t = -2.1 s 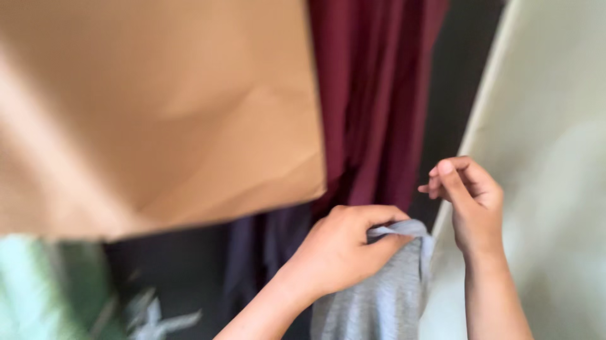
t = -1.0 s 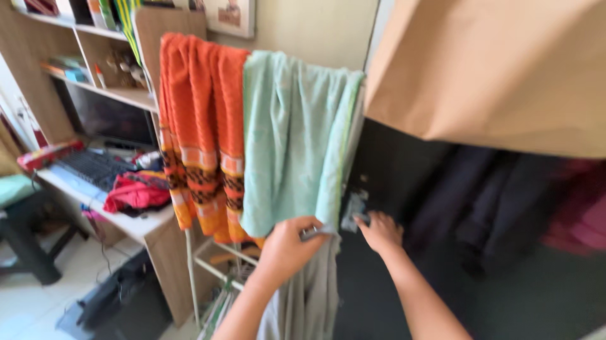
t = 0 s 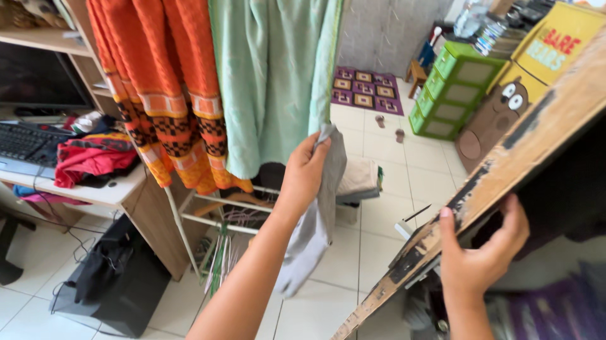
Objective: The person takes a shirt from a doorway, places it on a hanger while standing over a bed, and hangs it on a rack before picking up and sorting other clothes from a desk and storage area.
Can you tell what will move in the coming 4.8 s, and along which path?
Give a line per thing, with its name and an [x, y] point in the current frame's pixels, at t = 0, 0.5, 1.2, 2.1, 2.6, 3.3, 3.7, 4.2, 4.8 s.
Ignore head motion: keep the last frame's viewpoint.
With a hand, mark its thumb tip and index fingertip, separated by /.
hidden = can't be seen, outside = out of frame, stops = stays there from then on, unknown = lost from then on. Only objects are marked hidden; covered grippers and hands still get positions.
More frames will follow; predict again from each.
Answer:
grey shirt: [317, 212] [317, 257] [131, 294] [131, 244] [141, 239] [139, 247] [135, 249] [124, 257] [135, 253]
black door: [530, 208] outside [396, 302] stops
pink wire hanger: hidden hidden hidden hidden hidden hidden hidden [222, 257] [203, 247]
left hand: [327, 140]/[324, 133] [312, 209]/[290, 178] [92, 267]/[67, 253] [118, 247]/[87, 241] [128, 248]/[100, 243] [130, 250]/[105, 245] [128, 251]/[103, 245] [119, 258]/[93, 252] [131, 258]/[108, 253]
right hand: [445, 212]/[513, 197] [448, 300]/[508, 316] [176, 287]/[179, 288] [211, 258]/[222, 255] [209, 254]/[216, 256] [200, 258]/[200, 257] [193, 257]/[193, 259] [207, 256]/[204, 257] [200, 247]/[197, 248]

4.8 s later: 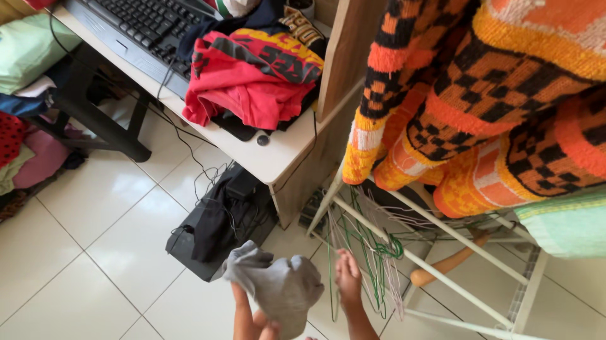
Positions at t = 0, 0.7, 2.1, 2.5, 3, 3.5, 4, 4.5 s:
grey shirt: [279, 285] [256, 314] [202, 313] [242, 300] [242, 314] outside outside hidden
pink wire hanger: [341, 247] [382, 313] [286, 298] [286, 298] [282, 293] outside outside hidden
left hand: [274, 298]/[241, 263] [242, 325]/[219, 286] outside/[163, 302] [244, 324]/[211, 295] outside/[219, 316] outside outside unknown
right hand: [345, 258]/[338, 254] [353, 306]/[349, 296] [355, 273]/[367, 267] [299, 323]/[305, 308] [307, 321]/[308, 323] [307, 324]/[305, 318] outside unknown

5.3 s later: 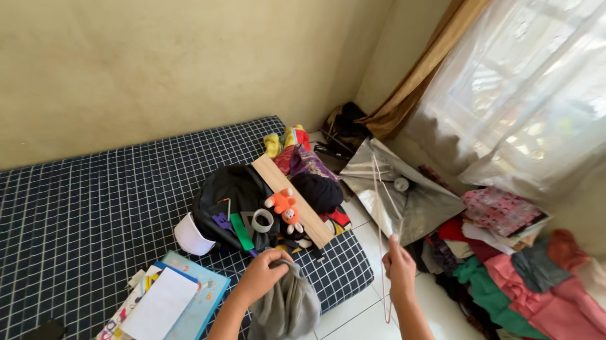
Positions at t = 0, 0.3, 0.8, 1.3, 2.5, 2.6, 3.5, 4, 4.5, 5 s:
grey shirt: [287, 304] [283, 266] stops
pink wire hanger: [386, 227] [385, 183] [348, 150] [322, 146] [314, 77] [300, 89] [306, 175] [456, 298] [404, 243] [396, 231]
black shorts: [317, 192] [317, 192] [317, 192] [319, 187] [314, 132] [317, 151] [234, 267] [213, 248] [315, 214] [315, 221]
left hand: [287, 267]/[290, 264] [273, 235]/[258, 216] [298, 245]/[295, 240] [290, 237]/[294, 234] [292, 136]/[289, 146] [294, 138]/[301, 148] [225, 224]/[211, 209] [204, 191]/[187, 173] [277, 197]/[267, 182] [288, 188]/[281, 175]
right hand: [394, 235]/[390, 256] [388, 200]/[375, 200] [345, 170]/[341, 174] [316, 184]/[321, 182] [321, 116]/[330, 126] [313, 128]/[323, 138] [307, 169]/[298, 159] [340, 259]/[327, 272] [298, 188]/[293, 170] [314, 189]/[309, 185]

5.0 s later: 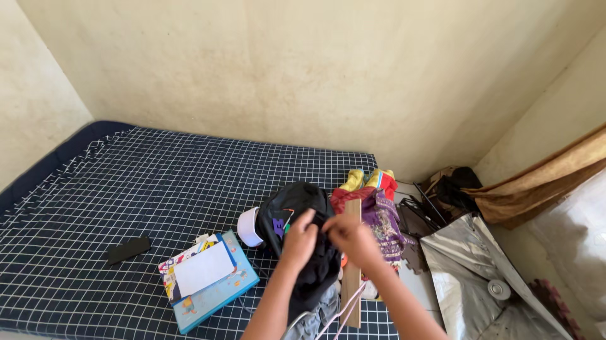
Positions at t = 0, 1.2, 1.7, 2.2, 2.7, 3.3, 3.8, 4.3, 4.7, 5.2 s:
pink wire hanger: [346, 310] [337, 305] [332, 312] [344, 310] [331, 310] [346, 303] [351, 308] [348, 308] [346, 313] [345, 316]
black shorts: [317, 264] [356, 206] [312, 247] [317, 225] [321, 223] [356, 211] [340, 235] [337, 215] [337, 229] [294, 229]
left hand: [313, 223]/[313, 208] [343, 237]/[341, 226] [256, 205]/[255, 204] [287, 191]/[295, 191] [352, 267]/[361, 232] [346, 215]/[356, 207] [305, 202]/[310, 215] [245, 202]/[265, 194] [286, 216]/[280, 214] [299, 194]/[309, 186]
right hand: [334, 235]/[330, 229] [348, 167]/[337, 163] [349, 212]/[334, 211] [370, 197]/[368, 190] [308, 209]/[298, 204] [346, 172]/[336, 162] [313, 207]/[310, 195] [398, 181]/[388, 183] [396, 186]/[393, 171] [340, 213]/[340, 183]

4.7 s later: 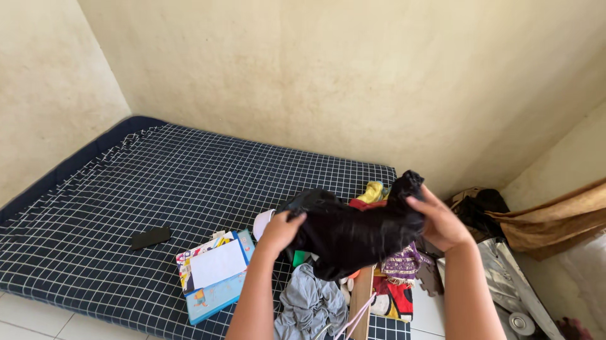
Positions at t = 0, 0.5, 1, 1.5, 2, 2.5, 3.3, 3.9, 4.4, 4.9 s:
pink wire hanger: [355, 319] [355, 321] [344, 321] [347, 325] [341, 325] [337, 323] [343, 319] [334, 329] [367, 226] [332, 186]
black shorts: [352, 234] [311, 229] [306, 228] [314, 244] [311, 238] [330, 241] [324, 246] [314, 256] [267, 250] [322, 239]
left hand: [304, 217]/[298, 215] [318, 196]/[328, 188] [270, 221]/[272, 211] [287, 214]/[285, 219] [284, 207]/[296, 185] [283, 216]/[300, 209] [312, 238]/[304, 230] [323, 210]/[328, 207] [274, 205]/[271, 190] [310, 175]/[313, 172]
right hand: [416, 197]/[414, 181] [357, 218]/[360, 189] [356, 210]/[347, 192] [361, 233]/[336, 207] [362, 234]/[322, 221] [382, 205]/[367, 199] [391, 220]/[388, 219] outside [403, 257]/[385, 246] [356, 229]/[348, 216]

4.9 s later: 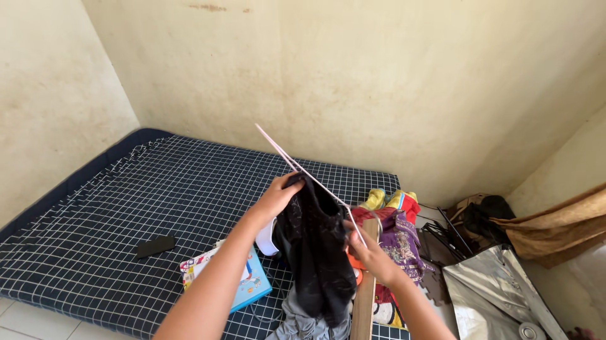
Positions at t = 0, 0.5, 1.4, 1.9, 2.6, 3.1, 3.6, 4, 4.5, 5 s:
pink wire hanger: [327, 194] [296, 234] [279, 243] [330, 233] [284, 260] [280, 260] [281, 247] [336, 200] [342, 184] [320, 182]
black shorts: [317, 246] [315, 225] [313, 252] [318, 268] [323, 245] [346, 237] [311, 250] [319, 258] [323, 238] [295, 219]
left hand: [305, 183]/[309, 180] [299, 162]/[299, 165] [296, 183]/[287, 181] [309, 196]/[300, 194] [287, 188]/[302, 186] [295, 183]/[305, 184] [283, 178]/[285, 178] [295, 203]/[289, 194] [288, 184]/[274, 183] [357, 240]/[353, 236]
right hand: [351, 235]/[343, 223] [334, 249]/[339, 238] [336, 269]/[332, 266] [335, 219]/[330, 186] [325, 261]/[334, 239] [373, 193]/[366, 195] [299, 277]/[305, 264] [366, 224]/[360, 221] [366, 205]/[361, 204] [338, 196]/[333, 200]

